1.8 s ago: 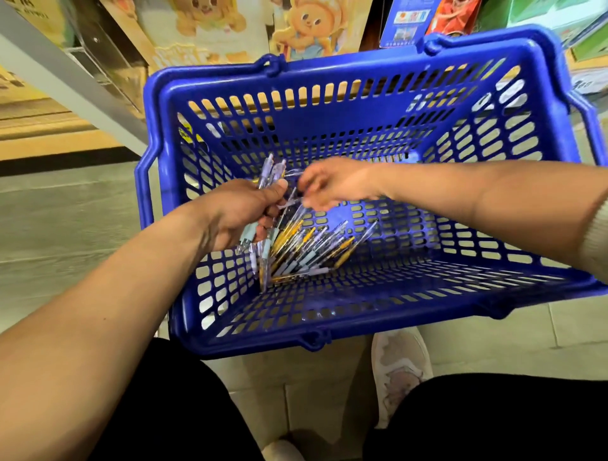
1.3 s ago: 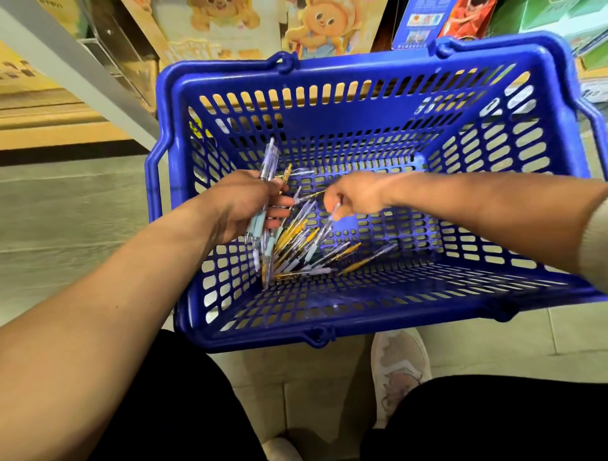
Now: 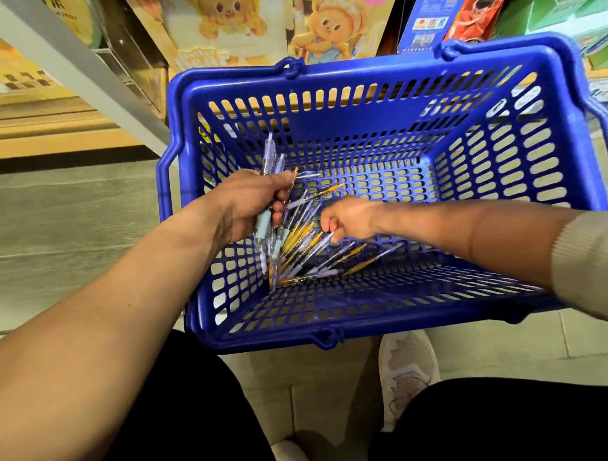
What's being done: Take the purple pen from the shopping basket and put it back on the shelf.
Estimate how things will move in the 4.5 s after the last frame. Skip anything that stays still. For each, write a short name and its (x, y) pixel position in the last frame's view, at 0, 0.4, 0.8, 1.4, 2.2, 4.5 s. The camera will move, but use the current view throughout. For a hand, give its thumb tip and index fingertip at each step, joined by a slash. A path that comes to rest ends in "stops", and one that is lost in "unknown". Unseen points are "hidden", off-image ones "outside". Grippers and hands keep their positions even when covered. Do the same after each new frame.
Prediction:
bunch of purple pens with light blue grips: (268, 190) (271, 197) (275, 200) (272, 197) (268, 181) (258, 185)
purple pen with light blue grip: (309, 255) (301, 215) hidden hidden hidden hidden
purple pen with light blue grip: hidden hidden (332, 259) (315, 251) hidden hidden
left hand: (293, 176)/(292, 189) (291, 181)/(298, 195) (299, 188)/(299, 199) (295, 185)/(297, 193) (289, 164)/(290, 173) (277, 168)/(283, 178)
right hand: (335, 236)/(328, 236) (308, 171)/(304, 177) (318, 215)/(314, 217) (328, 227)/(327, 226) (296, 185)/(291, 183) (314, 228)/(306, 226)

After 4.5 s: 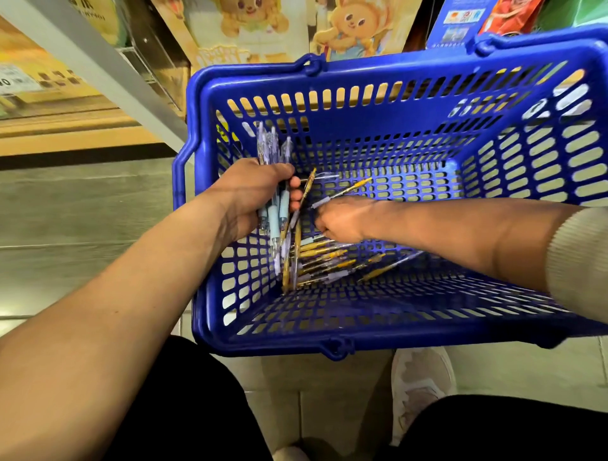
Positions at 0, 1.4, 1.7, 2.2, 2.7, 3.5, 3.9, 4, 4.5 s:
bunch of purple pens with light blue grips: (273, 185) (285, 186) (281, 175) (269, 157) (264, 157) (261, 160) stops
left hand: (293, 169)/(299, 179) (308, 164)/(315, 169) (301, 151)/(304, 156) (288, 135)/(292, 140) (283, 135)/(291, 139) (280, 137)/(287, 140) (279, 136)/(285, 139) (279, 135)/(285, 139) (285, 140)/(290, 144)
right hand: (330, 231)/(321, 228) (299, 147)/(299, 154) (360, 208)/(353, 205) (350, 214)/(313, 191) (344, 222)/(310, 214) (321, 255)/(285, 246) (311, 243)/(283, 230) (312, 241)/(282, 226) (291, 214)/(305, 211)

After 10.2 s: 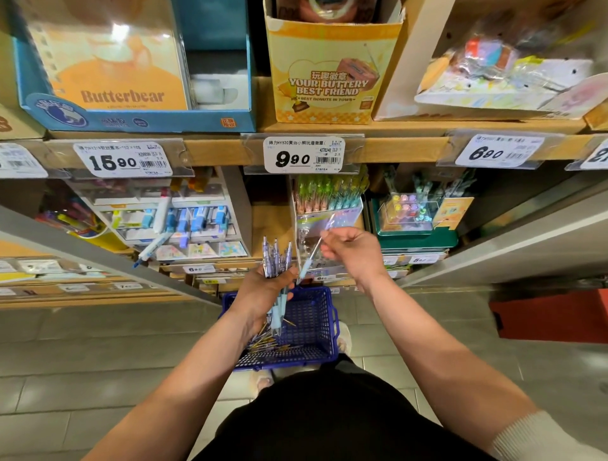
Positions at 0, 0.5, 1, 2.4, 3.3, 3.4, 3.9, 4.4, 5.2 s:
purple pen with light blue grip: (314, 250) (311, 237) (307, 244) hidden hidden hidden hidden hidden hidden
purple pen with light blue grip: hidden hidden (289, 277) (308, 242) hidden hidden hidden hidden hidden
purple pen with light blue grip: hidden hidden hidden hidden (290, 279) (292, 280) (313, 262) (317, 236) (309, 247)
left hand: (296, 269)/(296, 267) (290, 265)/(291, 267) (291, 265)/(293, 267) (293, 275)/(292, 275) (293, 269)/(291, 271) (296, 269)/(294, 268) (290, 267)/(294, 268) (283, 265)/(286, 266) (282, 264)/(285, 266)
right hand: (323, 236)/(325, 235) (316, 229)/(315, 229) (311, 237)/(312, 245) (316, 237)/(319, 233) (296, 247)/(302, 265) (287, 254)/(293, 269) (325, 238)/(320, 240) (325, 229)/(324, 229) (317, 238)/(320, 246)

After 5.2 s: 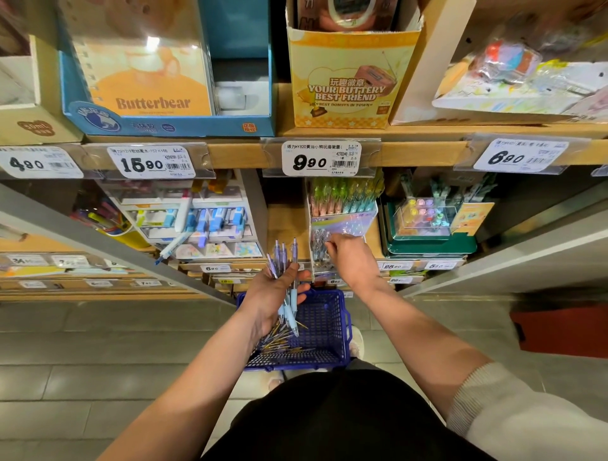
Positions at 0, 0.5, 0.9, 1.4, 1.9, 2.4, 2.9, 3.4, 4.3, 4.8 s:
purple pen with light blue grip: (294, 278) (295, 281) (306, 278) (309, 278) (333, 242) (324, 250) (321, 257) hidden hidden hidden
purple pen with light blue grip: hidden hidden hidden hidden hidden hidden (293, 283) (318, 271) (327, 254) hidden
left hand: (296, 265)/(299, 267) (297, 268)/(302, 269) (309, 269)/(310, 270) (310, 269)/(313, 271) (291, 263)/(297, 268) (293, 276)/(298, 276) (296, 272)/(297, 274) (308, 269)/(315, 273) (297, 262)/(299, 266) (306, 268)/(311, 269)
right hand: (331, 241)/(334, 248) (328, 247)/(333, 254) (310, 250)/(312, 259) (313, 255)/(315, 247) (342, 238)/(340, 238) (329, 247)/(329, 245) (325, 257)/(327, 261) (326, 251)/(325, 251) (328, 253)/(330, 257) (334, 254)/(333, 254)

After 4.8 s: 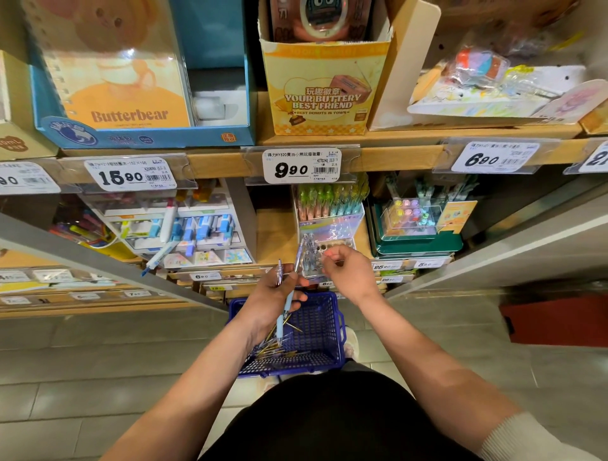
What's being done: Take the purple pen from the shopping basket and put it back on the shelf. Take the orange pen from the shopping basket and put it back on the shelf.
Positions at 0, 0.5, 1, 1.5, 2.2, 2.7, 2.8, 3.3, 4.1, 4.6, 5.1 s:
purple pen with light blue grip: (294, 278) (328, 262) (316, 265) hidden hidden hidden hidden hidden hidden hidden hidden
purple pen with light blue grip: hidden (276, 317) (279, 303) (284, 292) (316, 270) (329, 261) (325, 260) (316, 267) hidden hidden hidden
left hand: (296, 273)/(300, 273) (289, 276)/(296, 288) (275, 289)/(291, 284) (289, 283)/(289, 278) (304, 274)/(307, 276) (280, 269)/(292, 278) (278, 269)/(290, 277) (270, 271)/(283, 278) (252, 281)/(264, 291) (226, 316)/(237, 323) (255, 323)/(263, 330)
right hand: (324, 258)/(322, 258) (339, 249)/(341, 249) (319, 265)/(320, 259) (320, 271)/(320, 275) (330, 257)/(329, 256) (337, 258)/(340, 261) (331, 260)/(333, 262) (321, 265)/(324, 267) (312, 276)/(319, 286) (275, 325)/(276, 322) (293, 346)/(292, 347)

